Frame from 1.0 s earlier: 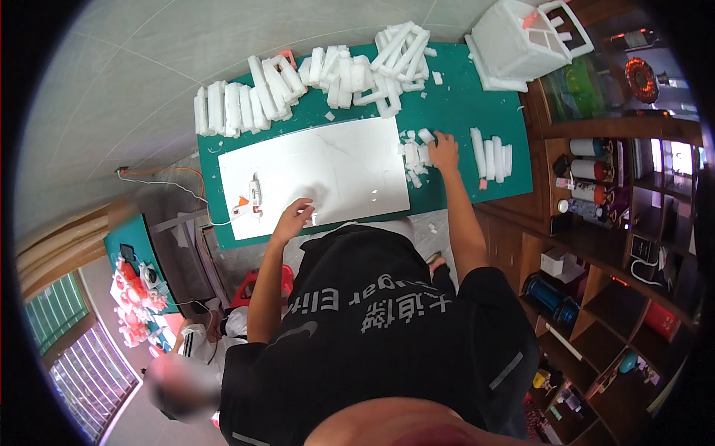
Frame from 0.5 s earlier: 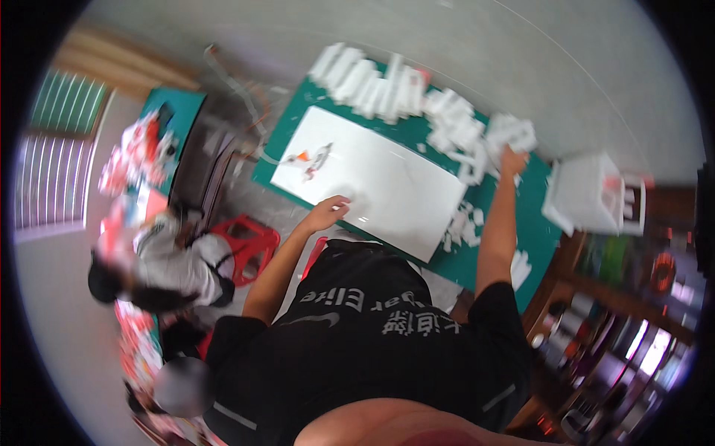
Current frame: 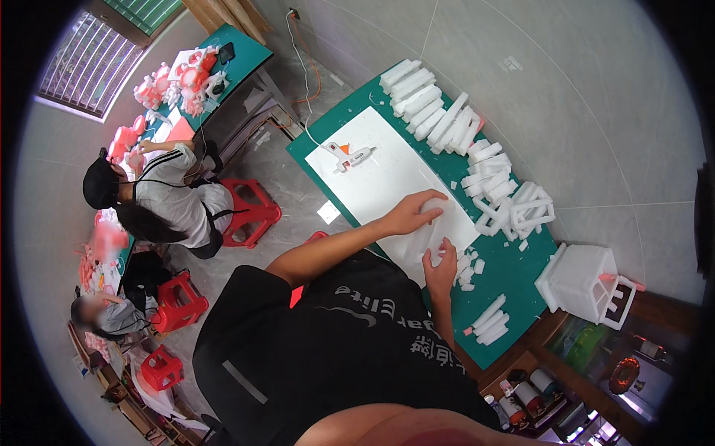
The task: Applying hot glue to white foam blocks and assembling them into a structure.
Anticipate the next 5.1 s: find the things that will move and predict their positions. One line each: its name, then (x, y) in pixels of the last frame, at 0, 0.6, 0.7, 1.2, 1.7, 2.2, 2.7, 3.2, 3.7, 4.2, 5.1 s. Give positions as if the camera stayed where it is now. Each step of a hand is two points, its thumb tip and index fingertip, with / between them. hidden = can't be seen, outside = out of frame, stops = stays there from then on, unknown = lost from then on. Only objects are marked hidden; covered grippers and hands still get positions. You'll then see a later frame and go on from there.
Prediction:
white foam frame piece: (430, 232) (429, 265) (420, 265) (425, 238) (456, 244) (470, 253) (487, 226) (485, 304) (482, 266) (470, 267) (462, 316)
white foam strip: hidden hidden hidden (458, 240) (472, 261) (485, 280) (521, 345) (490, 319) (508, 345) (494, 309) (491, 317)
small white foam block: hidden hidden hidden hidden hidden hidden hidden hidden hidden (502, 260) (490, 324)
left hand: (437, 214)/(444, 194) (431, 266)/(435, 256) (422, 250)/(425, 240) (442, 206)/(443, 183) (436, 271)/(443, 247) (449, 287)/(459, 261) (459, 253)/(466, 236) (463, 320)/(467, 309) (462, 287)/(459, 280) (445, 288)/(440, 285) (431, 320)/(437, 310)
right hand: (429, 249)/(444, 233) (433, 263)/(440, 257) (445, 269)/(449, 263) (433, 255)/(436, 250) (447, 268)/(448, 268) (459, 288)/(463, 287) (499, 342)/(499, 343) (472, 315)/(474, 317) (485, 339)/(484, 344) (481, 310)/(490, 320) (480, 315)/(482, 310)

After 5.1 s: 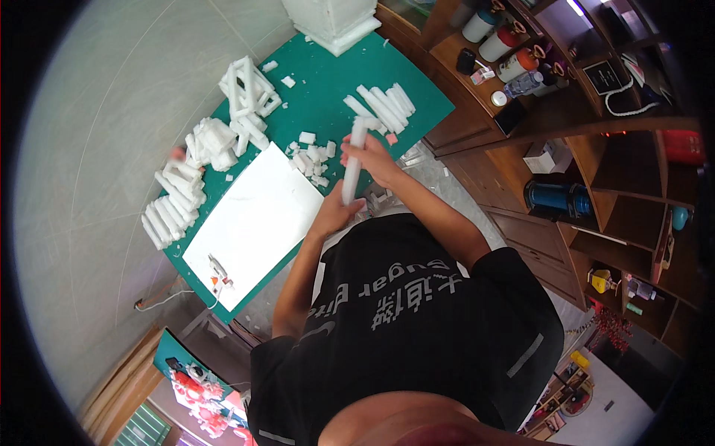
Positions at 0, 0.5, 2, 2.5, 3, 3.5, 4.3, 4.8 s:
white foam frame piece: (354, 162) (387, 169) (454, 194) (427, 190) (402, 101) (401, 106) (395, 99) (395, 99)
small white foam block: (366, 123) (379, 128) (285, 178) (316, 146) hidden hidden hidden hidden
left hand: (360, 199)/(350, 190) (314, 176)/(312, 161) (289, 187)/(289, 174) (315, 156)/(312, 141) (308, 200)/(310, 205) (254, 193)/(257, 195) (278, 190)/(280, 189) (287, 200)/(293, 203)
right hand: (350, 141)/(349, 135) (370, 156)/(370, 146) (431, 151)/(429, 141) (407, 165)/(412, 135) (372, 91)/(379, 74) (389, 91)/(385, 80) (377, 113)/(384, 112) (336, 121)/(332, 113)

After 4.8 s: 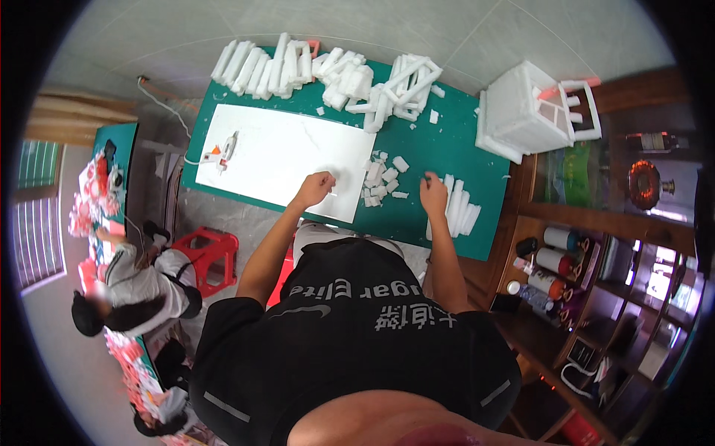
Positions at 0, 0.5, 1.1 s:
white foam rectangular frame: (412, 80) (417, 80) (370, 193)
left hand: (332, 178)/(331, 184) (318, 198)/(318, 208) (367, 194)/(366, 176)
right hand: (422, 178)/(426, 170) (399, 104)/(399, 90) (368, 177)/(373, 182)

